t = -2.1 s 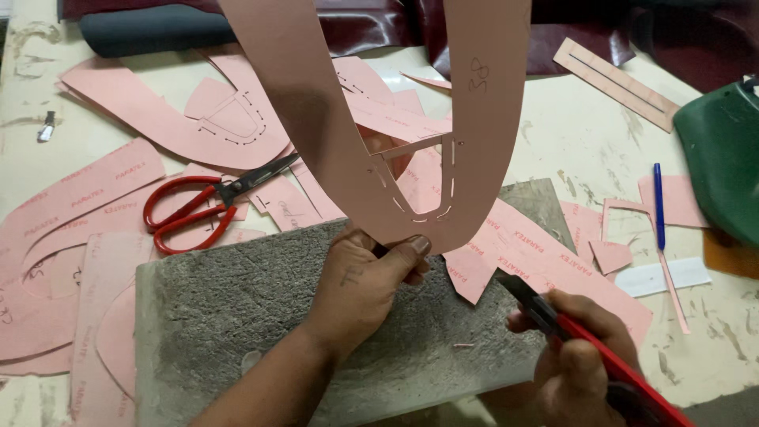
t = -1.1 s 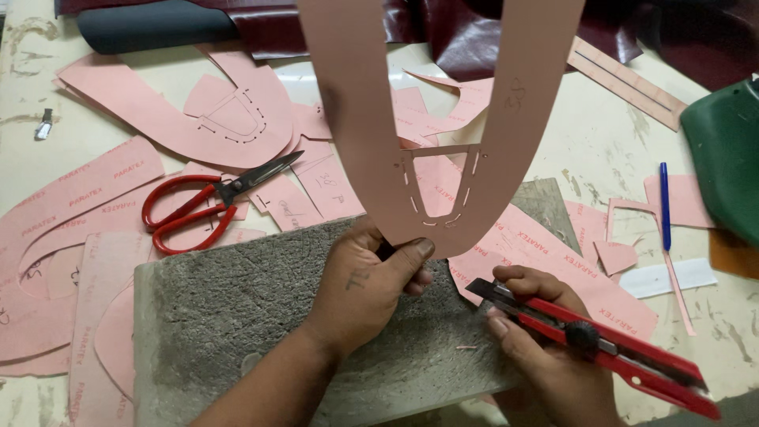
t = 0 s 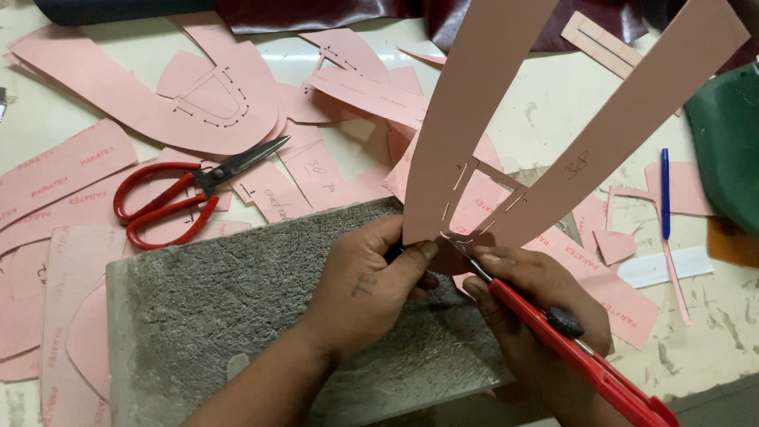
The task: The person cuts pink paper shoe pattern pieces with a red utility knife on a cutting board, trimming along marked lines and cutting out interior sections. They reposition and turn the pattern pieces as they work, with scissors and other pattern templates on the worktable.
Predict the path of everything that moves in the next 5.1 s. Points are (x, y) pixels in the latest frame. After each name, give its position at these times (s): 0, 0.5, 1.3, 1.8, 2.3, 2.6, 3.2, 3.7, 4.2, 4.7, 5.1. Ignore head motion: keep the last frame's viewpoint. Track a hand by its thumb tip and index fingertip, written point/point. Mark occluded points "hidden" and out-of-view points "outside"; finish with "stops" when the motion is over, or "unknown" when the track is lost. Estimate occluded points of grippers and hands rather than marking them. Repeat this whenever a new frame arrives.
red utility knife: (563, 342) (574, 339) (594, 308) (571, 340) (673, 388) (646, 399) (589, 313) (591, 307) (564, 321) (568, 367) (465, 327)
pink U-shaped shoe pattern marked 38: (536, 202) (534, 207) (538, 203) (513, 172) (533, 279) (479, 354) (476, 345) (476, 340) (482, 348) (487, 376) (487, 376)
left hand: (434, 241)/(449, 240) (430, 247)/(448, 241) (427, 250)/(446, 247) (425, 237)/(442, 240) (425, 238)/(433, 242) (431, 251)/(436, 230) (438, 261)/(435, 243) (436, 264)/(434, 245) (436, 259)/(437, 241) (467, 286)/(454, 289) (465, 291)/(464, 261)
right hand: (473, 289)/(488, 262) (469, 290)/(476, 260) (482, 275)/(483, 249) (485, 290)/(499, 265) (666, 404)/(678, 367) (585, 382)/(570, 331) (495, 302)/(488, 274) (499, 303)/(485, 276) (471, 306)/(446, 277) (495, 307)/(512, 274) (463, 297)/(463, 252)

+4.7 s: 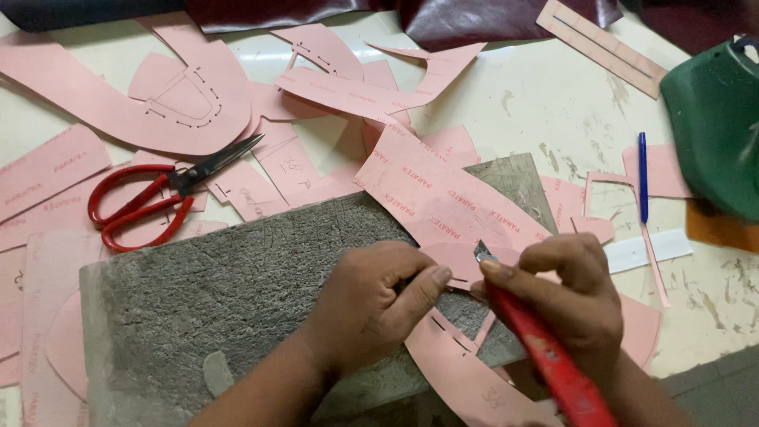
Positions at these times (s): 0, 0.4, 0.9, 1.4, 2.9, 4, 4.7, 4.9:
red utility knife: (546, 352) (445, 317) (439, 260) (433, 268) (477, 234) (628, 357) (724, 285) (647, 256)
pink U-shaped shoe pattern marked 38: (463, 362) (463, 362) (463, 362) (463, 362) (463, 362) (525, 313) (503, 111) (529, 126)
long pink PARATEX paper offcut: (457, 208) (457, 208) (457, 208) (457, 208) (457, 208) (520, 197) (511, 202) (513, 211)
left hand: (446, 277)/(435, 280) (443, 281)/(444, 251) (438, 264)/(444, 236) (417, 251)/(444, 222) (436, 272)/(440, 243) (406, 280)/(412, 250) (408, 159)/(403, 122) (403, 175)/(402, 146)
right hand: (475, 297)/(489, 263) (445, 288)/(441, 243) (446, 302)/(452, 247) (454, 281)/(454, 252) (488, 296)/(509, 247) (649, 354)/(675, 331) (701, 275)/(697, 247) (629, 265)/(634, 253)

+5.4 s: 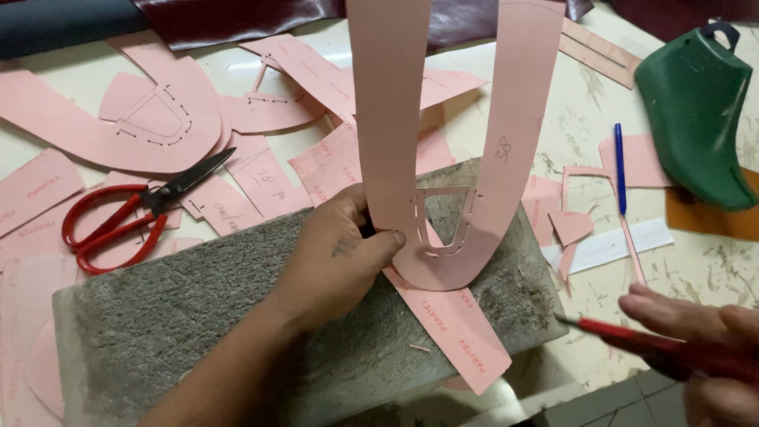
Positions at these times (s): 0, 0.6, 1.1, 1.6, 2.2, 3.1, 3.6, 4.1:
red utility knife: (664, 350) (605, 368) (570, 329) (549, 339) (516, 349) (562, 330) (555, 332) (538, 343)
pink U-shaped shoe pattern marked 38: (492, 197) (482, 185) (470, 211) stops
left hand: (397, 234)/(407, 209) (397, 247)/(409, 232) (395, 257)/(392, 250) (390, 258)/(373, 260) (394, 261)/(377, 257) (389, 264)/(394, 255) (393, 261)/(388, 260) (386, 259)/(384, 259)
right hand: (655, 340)/(609, 303) (530, 352)/(527, 326) (491, 303)/(484, 281) (472, 305)/(469, 282) (455, 317)/(454, 283) (480, 302)/(473, 284) (472, 302)/(466, 283) (465, 303)/(464, 282)

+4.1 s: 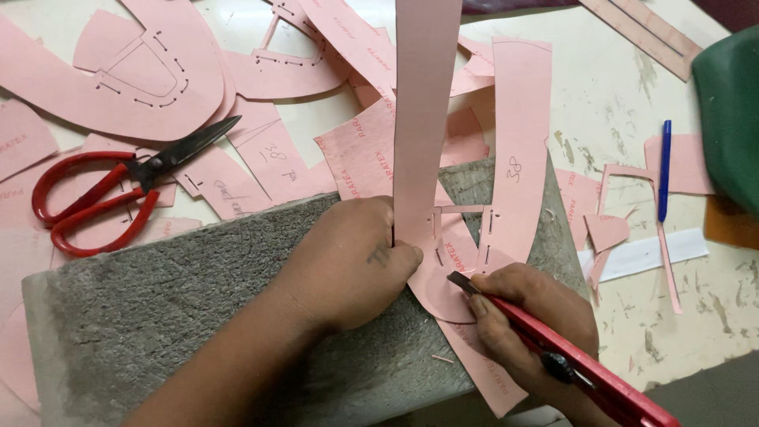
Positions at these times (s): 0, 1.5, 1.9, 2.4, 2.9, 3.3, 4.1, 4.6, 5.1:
red utility knife: (560, 353) (580, 342) (582, 335) (592, 334) (574, 345) (573, 347) (588, 338) (565, 338) (564, 337)
pink U-shaped shoe pattern marked 38: (506, 216) (508, 220) (508, 221) (523, 228) (527, 243) (526, 244) (543, 236) (529, 230) (529, 222)
left hand: (404, 253)/(399, 251) (409, 258)/(400, 250) (411, 260)/(407, 249) (423, 247)/(399, 242) (421, 235)/(394, 233) (419, 237)/(392, 237) (431, 243)/(432, 217) (427, 244)/(427, 218) (423, 242)/(438, 219)
right hand: (482, 303)/(483, 281) (482, 306)/(482, 286) (472, 308)/(471, 291) (482, 306)/(480, 287) (482, 308)/(482, 287) (481, 308)/(483, 288) (497, 305)/(492, 273) (482, 301)/(478, 277) (481, 297)/(482, 270)

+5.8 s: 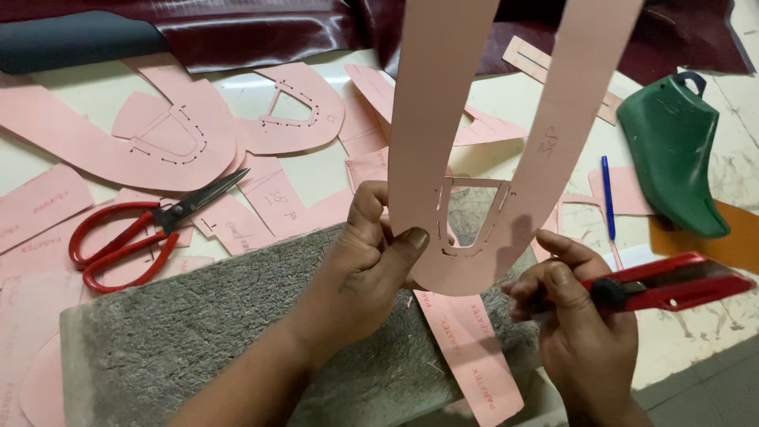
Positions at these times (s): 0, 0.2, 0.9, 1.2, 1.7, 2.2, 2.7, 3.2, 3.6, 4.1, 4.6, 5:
red utility knife: (634, 288) (633, 274) (640, 282) (634, 282) (627, 285) (637, 351) (581, 363) (565, 349) (552, 353) (547, 359) (547, 365) (574, 342)
pink U-shaped shoe pattern marked 38: (524, 196) (549, 218) (554, 220) (553, 220) (549, 220) (520, 297) (514, 289) (544, 289) (545, 288) (545, 291) (546, 293) (580, 311)
left hand: (422, 230)/(415, 214) (431, 241)/(427, 217) (431, 285)/(451, 247) (431, 277)/(445, 249) (431, 274)/(445, 237) (421, 270)/(434, 247) (424, 274)/(420, 226) (426, 279)/(414, 228) (426, 277)/(416, 235) (417, 271)/(409, 250) (419, 270)/(410, 248) (430, 276)/(433, 229)
right hand: (567, 269)/(547, 245) (558, 261)/(546, 246) (559, 262)/(555, 248) (554, 264)/(552, 251) (548, 266)/(546, 256) (609, 335)/(560, 305) (498, 325)/(490, 301) (488, 313)/(481, 290) (480, 315)/(477, 294) (481, 319)/(477, 298) (481, 322)/(477, 297) (495, 305)/(489, 288)

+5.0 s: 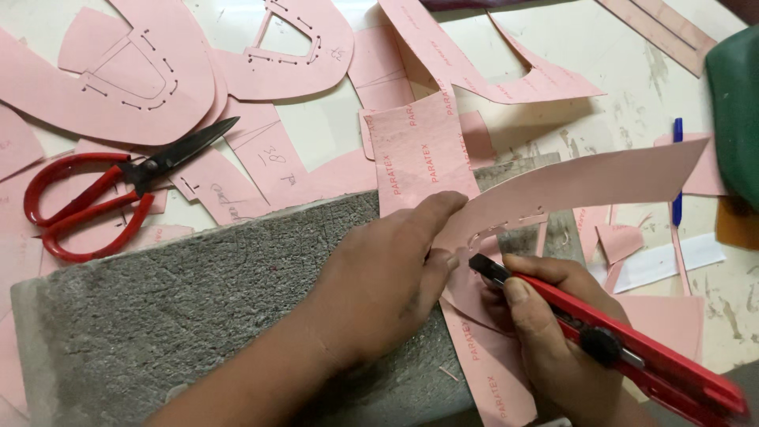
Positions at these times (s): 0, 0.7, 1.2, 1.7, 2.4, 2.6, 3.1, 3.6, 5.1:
red utility knife: (605, 338) (568, 354) (571, 357) (575, 353) (599, 345) (595, 343) (587, 347) (605, 340) (642, 326)
pink U-shaped shoe pattern marked 38: (629, 317) (615, 325) (621, 326) (626, 326) (633, 321) (632, 321) (630, 331) (643, 326) (427, 205)
left hand: (447, 256)/(455, 200) (437, 259)/(443, 196) (434, 257)/(443, 198) (436, 258)/(445, 199) (436, 260)/(446, 193) (435, 261)/(442, 196) (439, 265)/(443, 201) (435, 255)/(442, 195) (436, 336)/(457, 297)
right hand: (518, 289)/(511, 266) (498, 297)/(500, 274) (500, 304)/(501, 276) (503, 301)/(502, 273) (517, 296)/(511, 275) (510, 293)/(505, 272) (507, 297)/(505, 281) (524, 302)/(516, 280) (553, 282)/(542, 245)

